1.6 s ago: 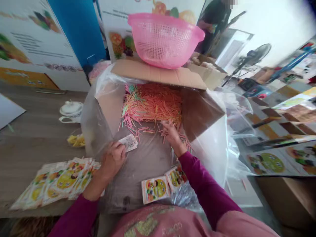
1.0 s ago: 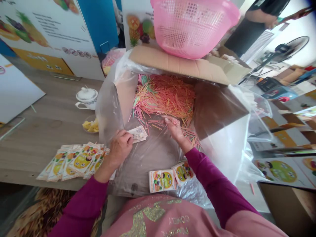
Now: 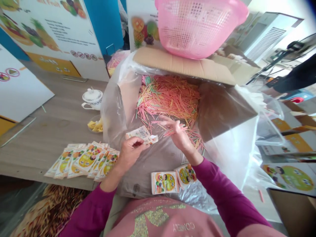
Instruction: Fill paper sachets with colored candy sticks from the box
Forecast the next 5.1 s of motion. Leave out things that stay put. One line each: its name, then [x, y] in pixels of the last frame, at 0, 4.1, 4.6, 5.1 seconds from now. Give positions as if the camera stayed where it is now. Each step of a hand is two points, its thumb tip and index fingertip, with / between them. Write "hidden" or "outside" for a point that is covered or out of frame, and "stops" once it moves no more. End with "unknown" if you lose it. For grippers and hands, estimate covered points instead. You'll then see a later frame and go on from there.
left hand: [148, 144]/[144, 145] [135, 137]/[139, 140] [137, 136]/[139, 139] [137, 136]/[139, 139]

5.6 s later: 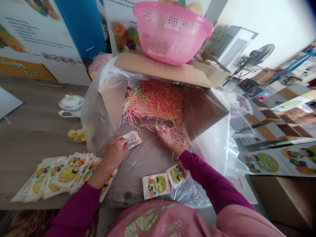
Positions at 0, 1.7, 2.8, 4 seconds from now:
printed paper sachet: [130, 140] [107, 176] hidden hidden
left hand: [127, 143]/[128, 146] [102, 175]/[102, 163] [131, 146]/[132, 145] [130, 144]/[131, 149]
right hand: [155, 125]/[154, 129] [176, 136]/[172, 132] unknown

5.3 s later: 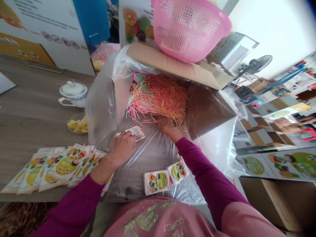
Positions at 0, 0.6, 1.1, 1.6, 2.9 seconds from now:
bunch of candy sticks: hidden [168, 117] [167, 116] [158, 127] hidden
left hand: [133, 140]/[134, 143] [132, 139]/[132, 143] [127, 140]/[130, 143] [129, 138]/[128, 143] [130, 137]/[126, 140]
right hand: [159, 124]/[158, 121] [164, 115]/[164, 118] [161, 112]/[161, 114] [149, 128]/[148, 119] unknown

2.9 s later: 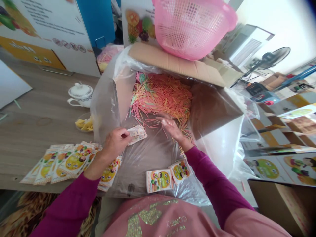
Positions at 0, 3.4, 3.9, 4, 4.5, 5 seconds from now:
bunch of candy sticks: hidden hidden [189, 87] [178, 107] [167, 127] [171, 122]

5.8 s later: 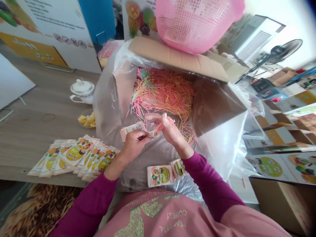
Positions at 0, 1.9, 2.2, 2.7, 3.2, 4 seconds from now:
printed paper sachet: hidden [133, 130] [133, 130] [133, 130] [137, 130] [141, 129]
bunch of candy sticks: hidden hidden hidden [183, 103] [171, 118] [171, 117]

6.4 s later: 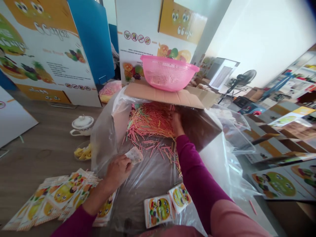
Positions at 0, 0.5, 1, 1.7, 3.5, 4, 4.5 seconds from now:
printed paper sachet: [132, 157] [133, 157] [134, 158] [140, 163] [113, 207] stops
left hand: [128, 163]/[130, 167] [127, 162]/[129, 165] [135, 159]/[133, 161] [145, 167]/[144, 167] [127, 166]/[132, 168] [128, 163]/[130, 167] [129, 164]/[131, 166]

